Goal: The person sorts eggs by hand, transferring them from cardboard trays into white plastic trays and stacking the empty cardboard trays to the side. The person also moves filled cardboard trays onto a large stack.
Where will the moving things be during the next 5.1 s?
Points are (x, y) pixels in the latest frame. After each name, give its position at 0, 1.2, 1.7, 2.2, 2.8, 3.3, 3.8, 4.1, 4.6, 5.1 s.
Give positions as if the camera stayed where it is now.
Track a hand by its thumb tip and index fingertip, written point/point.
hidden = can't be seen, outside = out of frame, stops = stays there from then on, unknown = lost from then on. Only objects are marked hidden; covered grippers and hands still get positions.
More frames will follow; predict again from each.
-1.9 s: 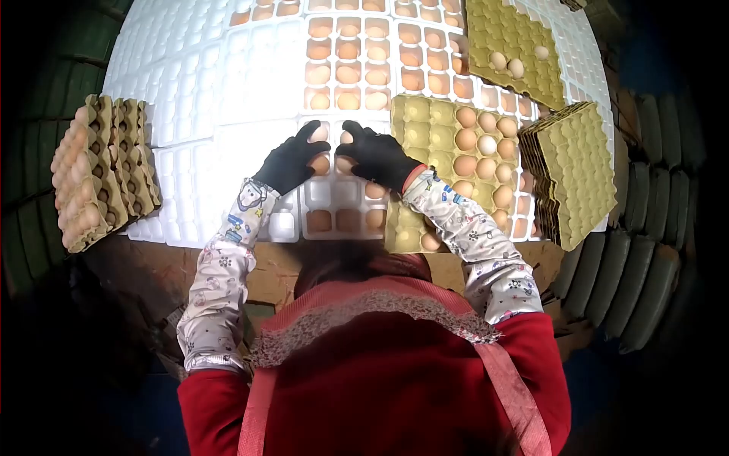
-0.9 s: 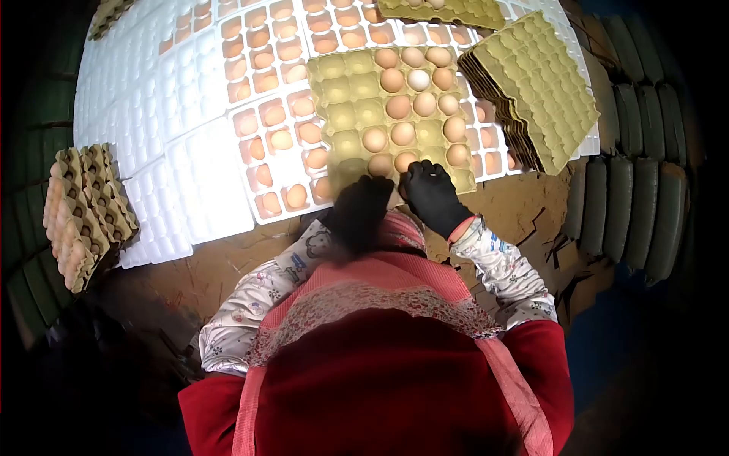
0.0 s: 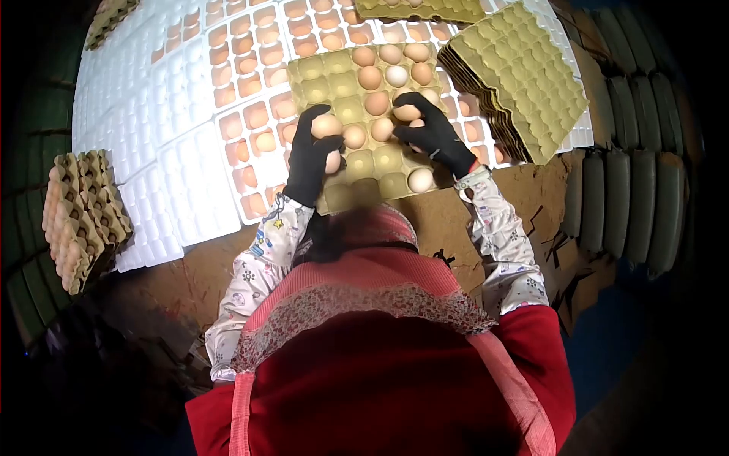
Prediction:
handful of brown eggs: (328, 139) (277, 152) (222, 218) (220, 204) (220, 204) (220, 204) (220, 204) (220, 204) hidden hidden
handful of brown eggs: (408, 121) (367, 109) (218, 173) (201, 150) (210, 150) (210, 150) (210, 150) (210, 150) hidden hidden
handful of brown eggs: hidden hidden hidden hidden hidden (377, 114) (390, 98) (354, 68) (380, 61) (374, 56)
handful of brown eggs: hidden hidden hidden hidden (439, 136) (456, 119) (411, 95) (417, 81) (436, 69) (430, 33)
white egg: (396, 75) (396, 75) (396, 75) (396, 75) (396, 75) (396, 75) (396, 75) (393, 77) (407, 67) (415, 18)
left hand: (340, 139)/(330, 114) (289, 166)/(275, 144) (227, 220)/(213, 210) (206, 213)/(198, 209) (421, 192)/(419, 177) (376, 114)/(375, 106) (381, 118)/(377, 96) (355, 70)/(349, 52) (371, 88)/(374, 67) (374, 90)/(369, 62)
right hand: (397, 132)/(395, 110) (358, 116)/(348, 99) (227, 187)/(212, 177) (192, 152)/(193, 148) (453, 161)/(451, 134) (459, 118)/(452, 106) (412, 100)/(413, 91) (397, 74)/(397, 62) (410, 84)/(417, 50) (417, 24)/(424, 11)

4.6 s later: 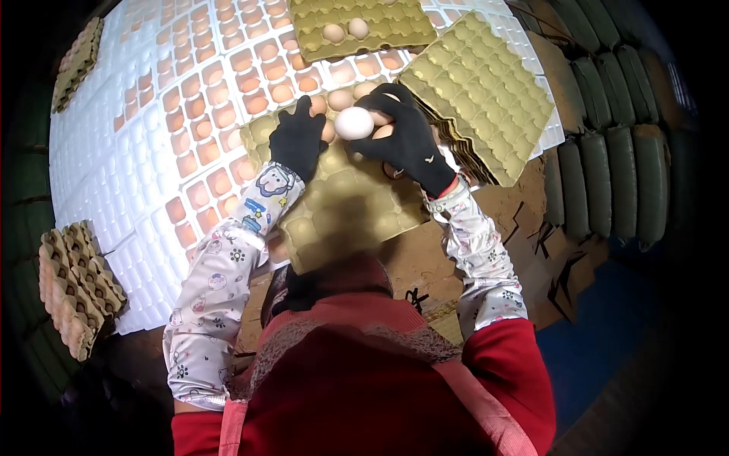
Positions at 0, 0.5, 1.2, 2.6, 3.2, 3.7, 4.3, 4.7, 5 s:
handful of brown eggs: (323, 125) (315, 126) (233, 150) (129, 197) (153, 161) stops
handful of brown eggs: (382, 124) (373, 79) (344, 89) (182, 169) (193, 149) (197, 140) stops
white egg: (353, 123) (357, 61) (351, 12) stops
handful of brown eggs: hidden hidden hidden hidden hidden (301, 141) (311, 106) (315, 100) (333, 81)
handful of brown eggs: hidden hidden hidden hidden (305, 127) (386, 149) (385, 132) (391, 103) (375, 89)
left hand: (323, 143)/(323, 121) (326, 146)/(317, 118) (260, 155)/(260, 141) (141, 204)/(131, 188) (155, 158)/(157, 147) (299, 155)/(288, 143) (305, 120)/(295, 96) (324, 111)/(310, 92) (344, 70)/(346, 64)
right hand: (355, 148)/(358, 109) (357, 75)/(364, 55) (336, 95)/(336, 77) (161, 191)/(148, 182) (156, 151)/(154, 144) (399, 176)/(388, 152) (392, 145)/(390, 136) (383, 120)/(383, 97) (373, 101)/(379, 95)

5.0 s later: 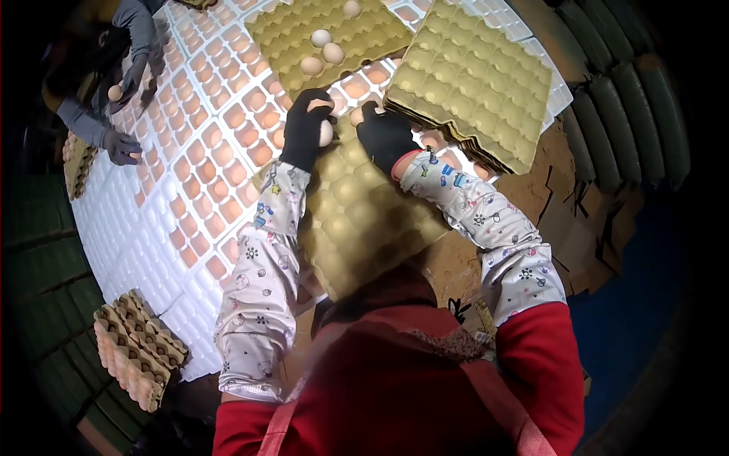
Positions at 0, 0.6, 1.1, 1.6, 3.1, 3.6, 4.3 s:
green cardboard egg tray: (351, 205) (351, 205) (351, 205) (351, 205) (491, 78) (457, 100) (457, 100)
handful of brown eggs: (322, 121) (360, 111) (233, 308) (226, 331) hidden hidden hidden
handful of brown eggs: (364, 116) (417, 158) (246, 269) (195, 317) hidden hidden hidden
left hand: (328, 107)/(329, 99) (371, 126)/(359, 103) (214, 313)/(230, 290) (228, 325)/(212, 324) (306, 326)/(295, 311) (157, 398)/(144, 396) (139, 398)/(128, 391)
right hand: (368, 124)/(372, 117) (416, 160)/(411, 150) (262, 248)/(256, 249) (210, 303)/(198, 302) (486, 95)/(464, 82) (225, 269)/(212, 251) (136, 390)/(128, 379)

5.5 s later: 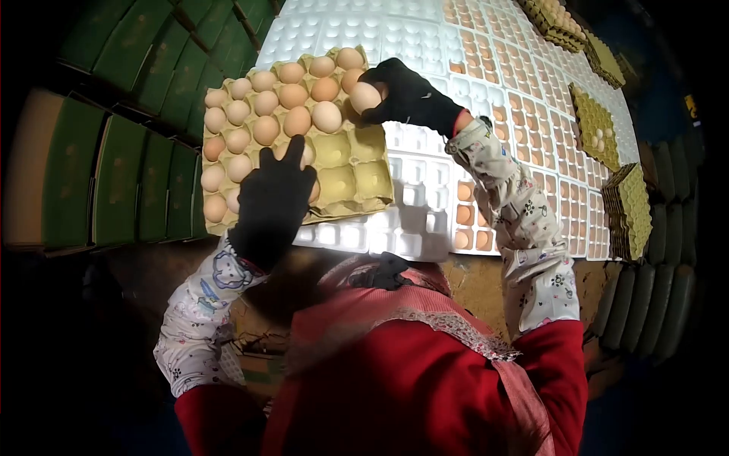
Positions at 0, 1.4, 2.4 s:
handful of brown eggs: (367, 97) (423, 178) (423, 178)
pale egg: (327, 116) (327, 116) (282, 121)
brown egg: (352, 81) (352, 81) (330, 87)
left hand: (299, 186)/(300, 174) (452, 207)/(459, 196) (273, 125)/(291, 110)
right hand: (371, 108)/(366, 90) (441, 145)/(436, 133) (329, 84)/(336, 82)

